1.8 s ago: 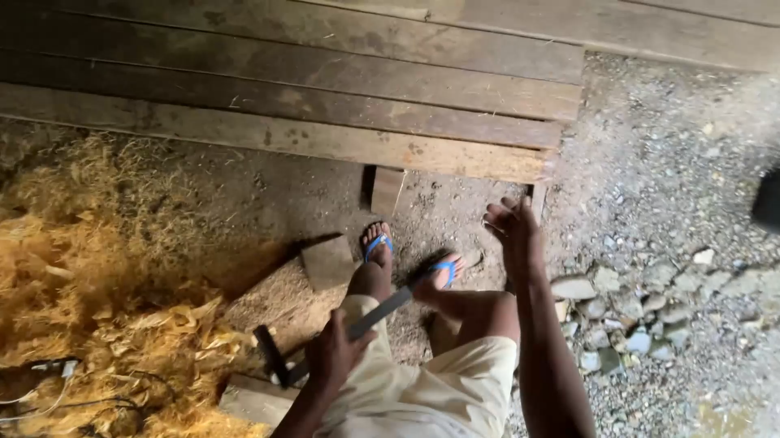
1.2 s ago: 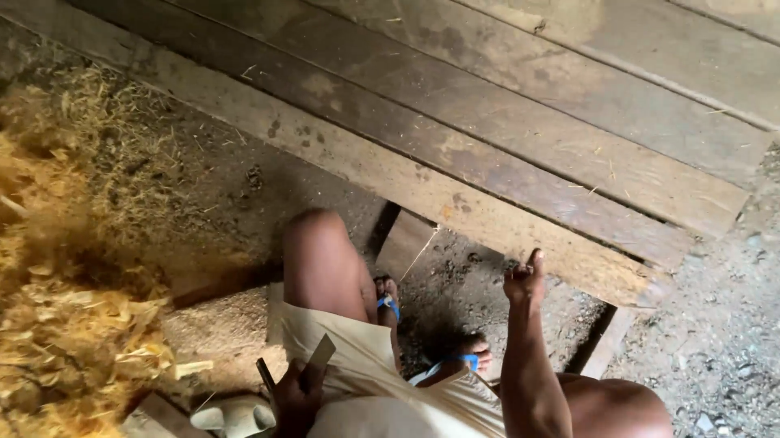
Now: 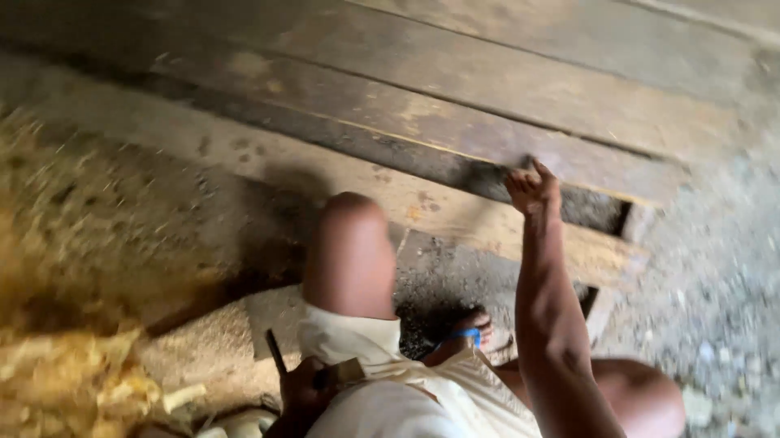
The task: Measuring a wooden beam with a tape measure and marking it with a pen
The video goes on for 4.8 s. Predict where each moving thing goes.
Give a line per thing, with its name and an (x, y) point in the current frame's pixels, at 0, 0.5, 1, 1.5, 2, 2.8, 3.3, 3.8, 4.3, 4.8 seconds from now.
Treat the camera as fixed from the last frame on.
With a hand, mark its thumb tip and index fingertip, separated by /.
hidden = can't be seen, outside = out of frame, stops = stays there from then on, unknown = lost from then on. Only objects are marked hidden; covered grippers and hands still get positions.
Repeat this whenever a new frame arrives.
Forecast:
metal try square with black handle: (314, 380) (277, 309) (313, 157) (320, 157) (330, 150) (326, 145) stops
plank with orange planed edge: (360, 107) (360, 97) (425, 111) (447, 115) (452, 116) (463, 119) (452, 116) (452, 117) (441, 115) (441, 115)
left hand: (334, 370)/(324, 380) (294, 302)/(286, 296) (336, 133)/(330, 134) (336, 124)/(331, 129) (338, 116)/(339, 109) (342, 102)/(322, 111) (344, 99)/(341, 125) (344, 101)/(334, 115) stops
right hand: (535, 159)/(533, 178) (558, 142)/(540, 142) (522, 162)/(546, 134) (511, 168)/(552, 126) (515, 165)/(555, 125) (516, 167)/(555, 125) (514, 169)/(555, 127) (513, 172)/(552, 129) stops

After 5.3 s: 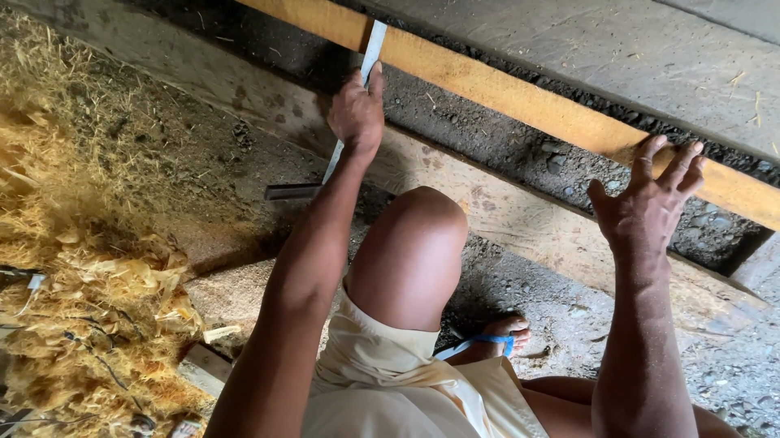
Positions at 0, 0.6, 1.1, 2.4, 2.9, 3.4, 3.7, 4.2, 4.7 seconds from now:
metal try square with black handle: (349, 119) (348, 118) (347, 125) (350, 161) (306, 344) (270, 363) (263, 368) (295, 327) (299, 197)
plank with orange planed edge: (502, 94) (482, 78) (436, 47) (433, 83) (423, 119) (493, 137) (502, 125) stops
left hand: (379, 66)/(361, 70) (376, 67)/(368, 78) (374, 76)/(364, 91) (390, 90)/(390, 102) (386, 316)/(363, 308) (327, 329)/(321, 318) (316, 324)/(311, 320) (325, 296)/(314, 298) (306, 165)/(295, 157)
right hand: (590, 186)/(657, 135) (579, 197)/(647, 136) (583, 202)/(628, 144) (598, 198)/(641, 143) (583, 216)/(634, 149) (590, 211)/(637, 165) (522, 280)/(559, 229) (515, 278)/(549, 227) (518, 282)/(560, 227)

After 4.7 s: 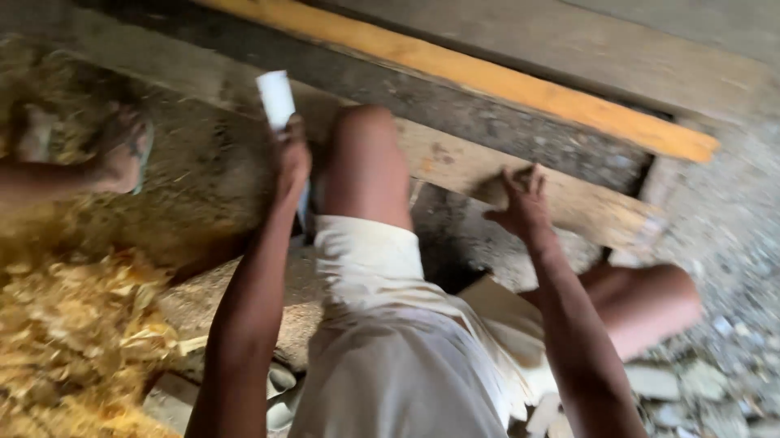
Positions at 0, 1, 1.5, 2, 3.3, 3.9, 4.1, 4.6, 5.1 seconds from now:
metal try square with black handle: (290, 152) (325, 104) (322, 105) (330, 100) (325, 85) (325, 95) stops
left hand: (298, 116)/(285, 120) (342, 59)/(351, 60) (343, 53)/(346, 70) (347, 50)/(349, 74) (344, 35)/(345, 62) (345, 43)/(333, 60) (345, 43)/(332, 60) (345, 40)/(350, 73) (346, 44)/(354, 68)

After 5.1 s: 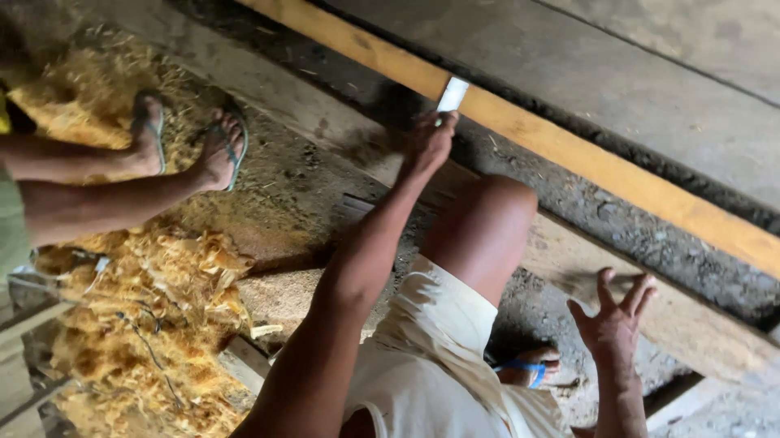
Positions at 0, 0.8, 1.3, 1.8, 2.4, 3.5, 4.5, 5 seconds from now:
metal try square with black handle: (417, 156) (419, 195) (374, 362) (366, 379) (368, 365) (353, 382) (344, 379) (340, 369)
weathered grey-brown plank: (372, 144) (372, 144) (372, 144) (372, 144) (482, 213) (470, 210) (445, 240) (445, 240)
left hand: (451, 112)/(454, 130) (470, 146)/(468, 158) (438, 350)/(434, 351) (394, 370)/(381, 353) (397, 369)/(386, 347) (402, 390)/(397, 376) (395, 395)/(390, 378) (383, 382)/(379, 369)
right hand: (567, 306)/(603, 269) (570, 304)/(606, 265) (573, 295)/(601, 259) (598, 289)/(596, 259) (588, 287)/(609, 247) (620, 257)/(677, 233) (583, 283)/(614, 268) (468, 274)/(500, 244)

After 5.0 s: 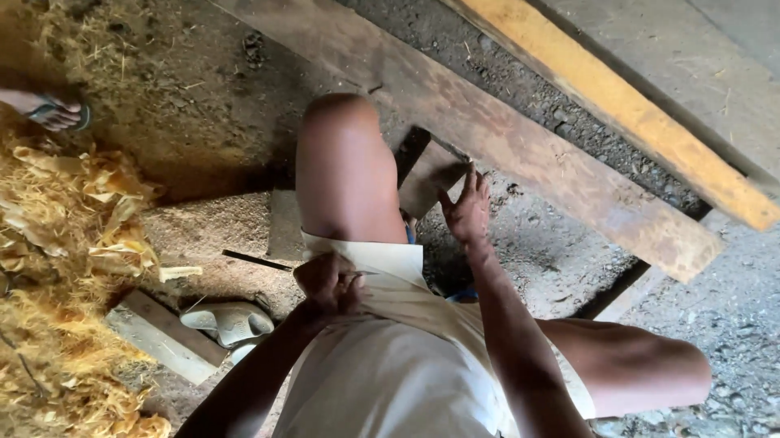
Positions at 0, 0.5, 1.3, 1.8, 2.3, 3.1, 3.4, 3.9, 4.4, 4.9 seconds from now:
metal try square with black handle: (311, 271) (305, 273) (306, 275) (313, 287) (308, 285) (314, 280) (317, 274) (317, 276) (346, 257) (349, 255)
weathered grey-brown plank: (463, 116) (463, 116) (463, 116) (463, 116) (463, 116) (463, 116) (463, 116) (463, 116) (463, 116) (520, 143)
small wooden offcut block: (431, 176) (431, 185) (355, 176) (314, 171) stops
left hand: (364, 280)/(355, 273) (354, 276)/(350, 272) (346, 284)/(339, 278) (375, 286)/(356, 280) (375, 275)/(360, 272) (385, 266)/(367, 267) (386, 259)/(370, 260) (388, 266)/(370, 265) (380, 259)/(371, 244) (378, 249)/(362, 242)
right hand: (439, 194)/(472, 163) (440, 188)/(460, 187) (453, 194)/(465, 182) (576, 135)/(633, 91) (533, 162)/(564, 127) (521, 171)/(557, 136) (492, 204)/(516, 166) (496, 209)/(514, 163) (547, 200)/(534, 214) (575, 205)/(573, 211)

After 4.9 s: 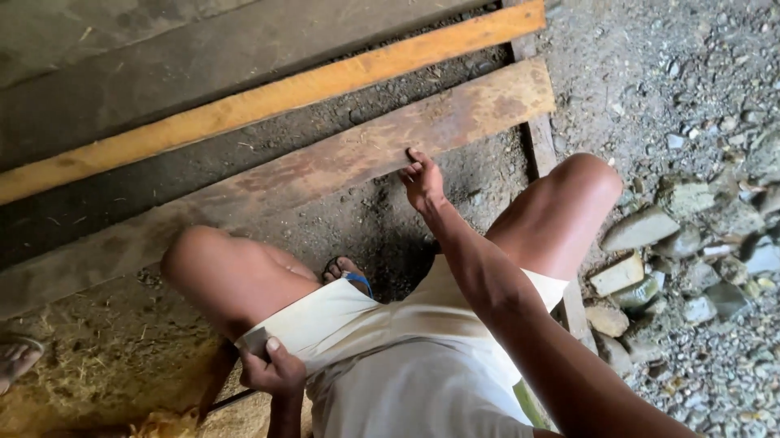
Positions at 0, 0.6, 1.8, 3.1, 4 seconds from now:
metal try square with black handle: (256, 365) (261, 360) outside outside outside
weathered grey-brown plank: (286, 183) (286, 168) outside stops
left hand: (267, 343)/(266, 343) (273, 338)/(269, 348) outside outside outside
right hand: (410, 150)/(415, 154) (396, 121)/(404, 123) (402, 421)/(403, 351) outside outside

